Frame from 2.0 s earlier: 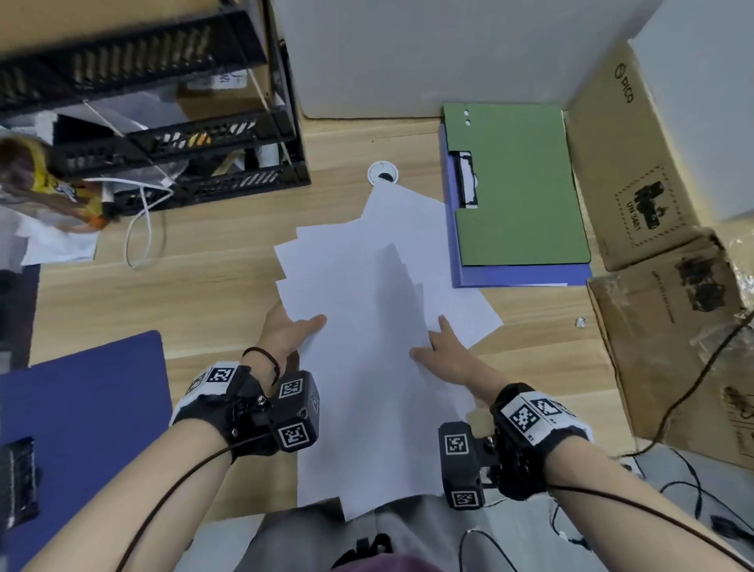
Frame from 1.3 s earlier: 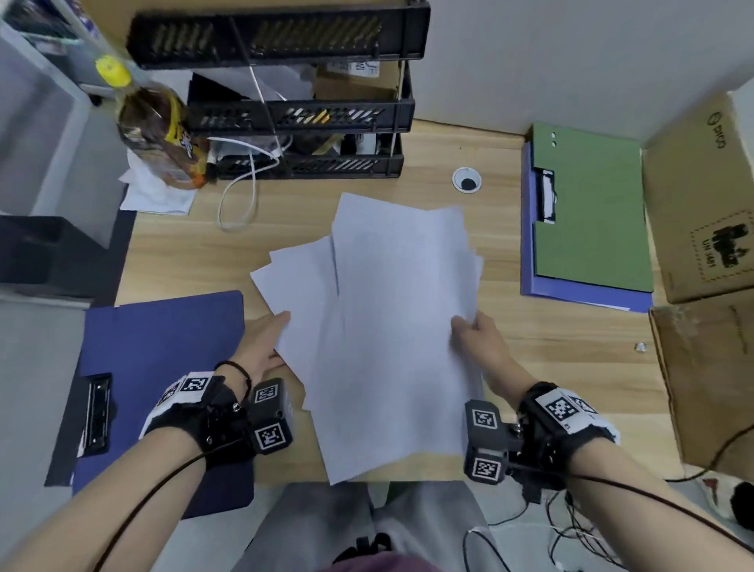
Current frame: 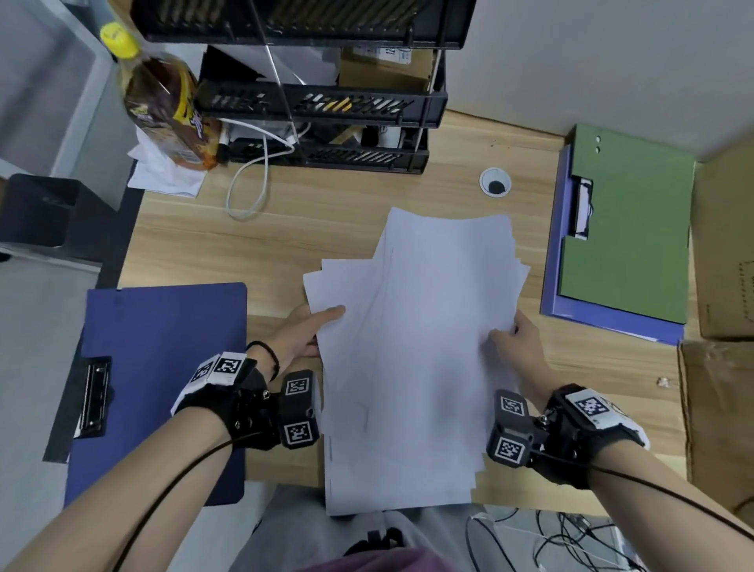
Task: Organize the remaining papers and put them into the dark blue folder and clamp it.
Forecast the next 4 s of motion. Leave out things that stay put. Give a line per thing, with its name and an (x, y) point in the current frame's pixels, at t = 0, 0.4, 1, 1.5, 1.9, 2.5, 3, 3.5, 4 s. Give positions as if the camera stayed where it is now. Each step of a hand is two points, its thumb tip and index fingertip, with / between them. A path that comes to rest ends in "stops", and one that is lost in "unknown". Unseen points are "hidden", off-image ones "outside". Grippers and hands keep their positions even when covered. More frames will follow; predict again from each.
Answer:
stack of white papers: (415, 360) (413, 354) (436, 379) (438, 379) (513, 211) (490, 285) (463, 283) (467, 277) (465, 292)
left hand: (345, 307)/(342, 304) (380, 317)/(364, 289) (419, 342)/(420, 309) (408, 331)/(402, 317) (454, 190)/(432, 159) (464, 264)/(450, 219) (383, 281)/(400, 239) (375, 261)/(397, 216) (387, 299)/(409, 243)
right hand: (493, 336)/(490, 316) (473, 325)/(492, 312) (495, 337)/(496, 347) (503, 373)/(492, 356) (595, 243)/(583, 194) (576, 289)/(547, 245) (552, 279)/(535, 260) (560, 269)/(543, 232) (551, 296)/(524, 264)

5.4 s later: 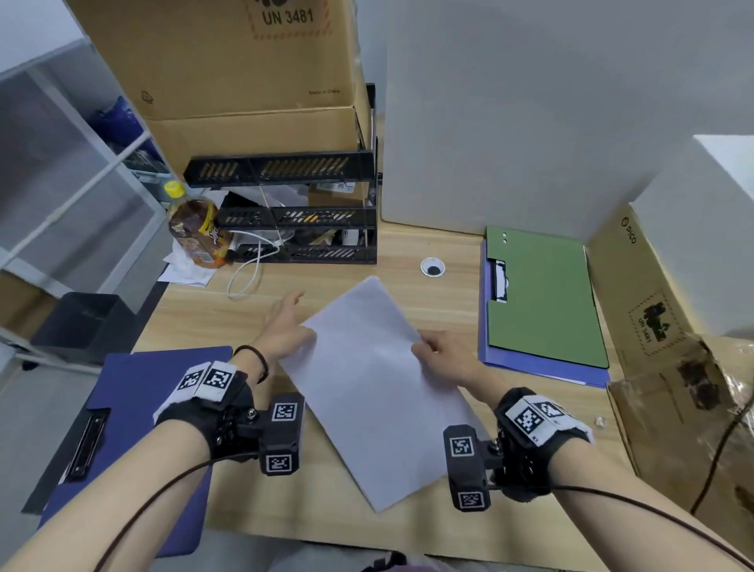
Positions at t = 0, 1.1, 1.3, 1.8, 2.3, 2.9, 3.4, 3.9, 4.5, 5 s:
stack of white papers: (379, 389) (336, 341) (368, 294) (380, 337) (391, 332) (365, 280) (288, 348) (226, 432) (226, 443) (307, 398)
dark blue clip folder: (139, 419) (139, 419) (139, 419) (139, 419) (139, 419) (139, 419) (139, 419) (139, 419) (83, 442) (202, 376)
left hand: (308, 340)/(303, 295) (273, 307)/(288, 301) (290, 278)/(304, 276) (293, 333)/(309, 323) (306, 335)/(320, 323) (294, 295)/(299, 296) (261, 366)/(266, 345) (185, 443)/(200, 423) (115, 465)/(117, 444) (214, 400)/(225, 393)
right hand: (419, 343)/(426, 355) (419, 369)/(415, 362) (448, 319)/(442, 306) (452, 361)/(445, 339) (462, 355)/(457, 343) (425, 319)/(419, 311) (361, 347)/(354, 348) (253, 409)/(251, 414) (244, 429)/(247, 429) (326, 401)/(322, 397)

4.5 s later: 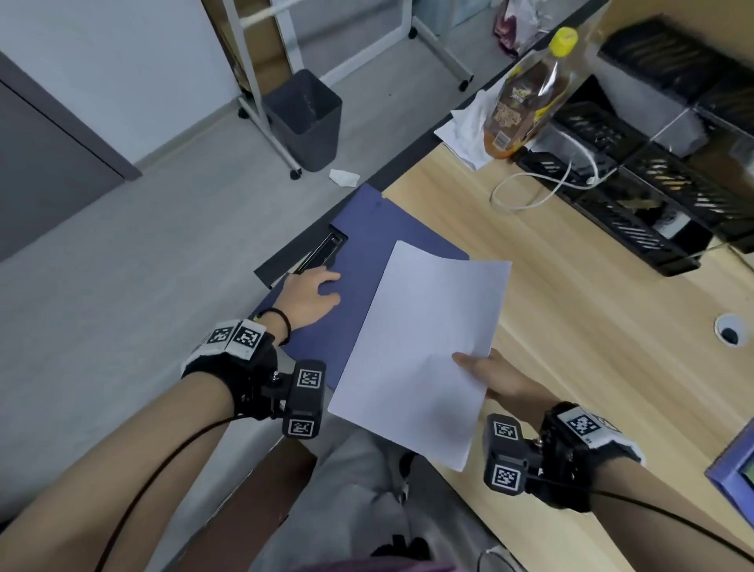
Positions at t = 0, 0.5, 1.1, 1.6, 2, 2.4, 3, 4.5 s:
stack of white papers: (424, 348) (520, 367) (636, 460) (748, 419) (579, 329) (550, 377) (629, 446) (622, 431)
dark blue clip folder: (359, 283) (460, 305) (572, 373) (575, 447) (649, 409) (519, 321) (519, 355) (534, 351)
left hand: (335, 295)/(338, 275) (438, 304)/(446, 303) (564, 343)/(559, 346) (570, 371)/(588, 377) (522, 312)/(533, 325) (436, 299)/(441, 276) (524, 351)/(536, 322) (552, 347)/(534, 339)
right hand: (452, 354)/(445, 348) (537, 388)/(529, 377) (644, 492)/(631, 477) outside/(734, 427) (589, 351)/(577, 335) (567, 403)/(551, 401) (644, 473)/(635, 456) (643, 449)/(632, 430)

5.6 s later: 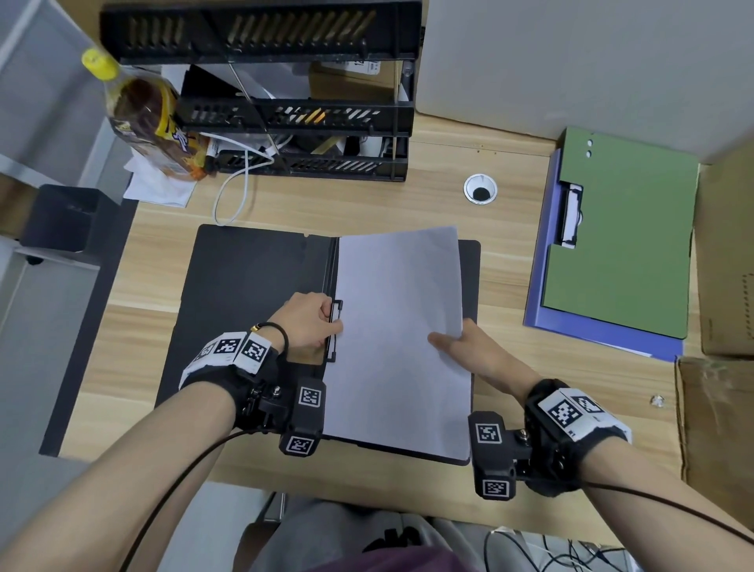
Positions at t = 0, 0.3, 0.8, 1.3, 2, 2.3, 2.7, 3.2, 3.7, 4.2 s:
dark blue clip folder: (324, 340) (324, 340) (325, 336) (319, 338) (292, 347) (264, 361) (381, 368) (398, 353) (388, 362) (451, 284)
left hand: (340, 324)/(326, 322) (341, 324)/(326, 321) (350, 326)/(327, 320) (297, 314)/(302, 309) (158, 356)/(160, 338) (175, 316)/(201, 286) (356, 294)/(390, 308) (330, 347)/(334, 349) (314, 377)/(331, 360) (364, 291)/(376, 276)
right hand: (431, 332)/(421, 324) (431, 333)/(421, 324) (438, 339)/(456, 321) (398, 339)/(387, 342) (317, 346)/(334, 328) (296, 321)/(298, 319) (423, 354)/(396, 350) (456, 425)/(459, 423) (442, 416)/(437, 419) (508, 366)/(496, 355)

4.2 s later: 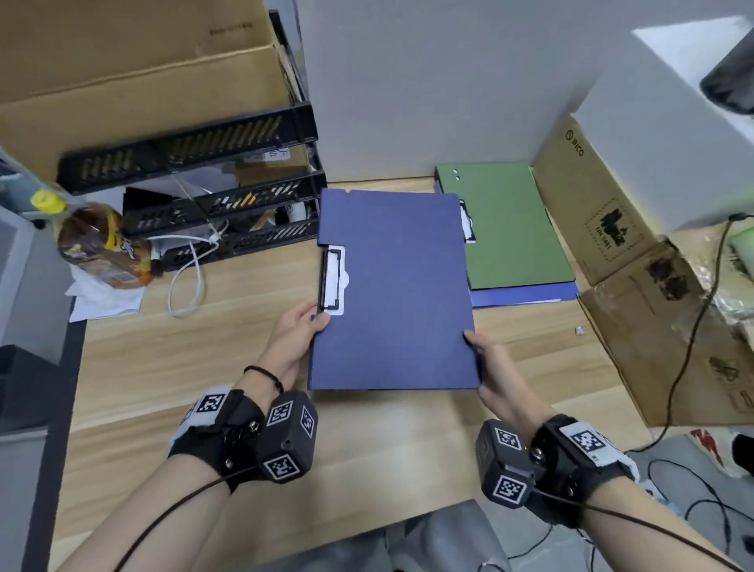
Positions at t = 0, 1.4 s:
dark blue clip folder: (395, 289) (510, 226)
left hand: (329, 318)/(335, 302) (471, 269)/(464, 248)
right hand: (461, 335)/(449, 331) (529, 302)/(535, 293)

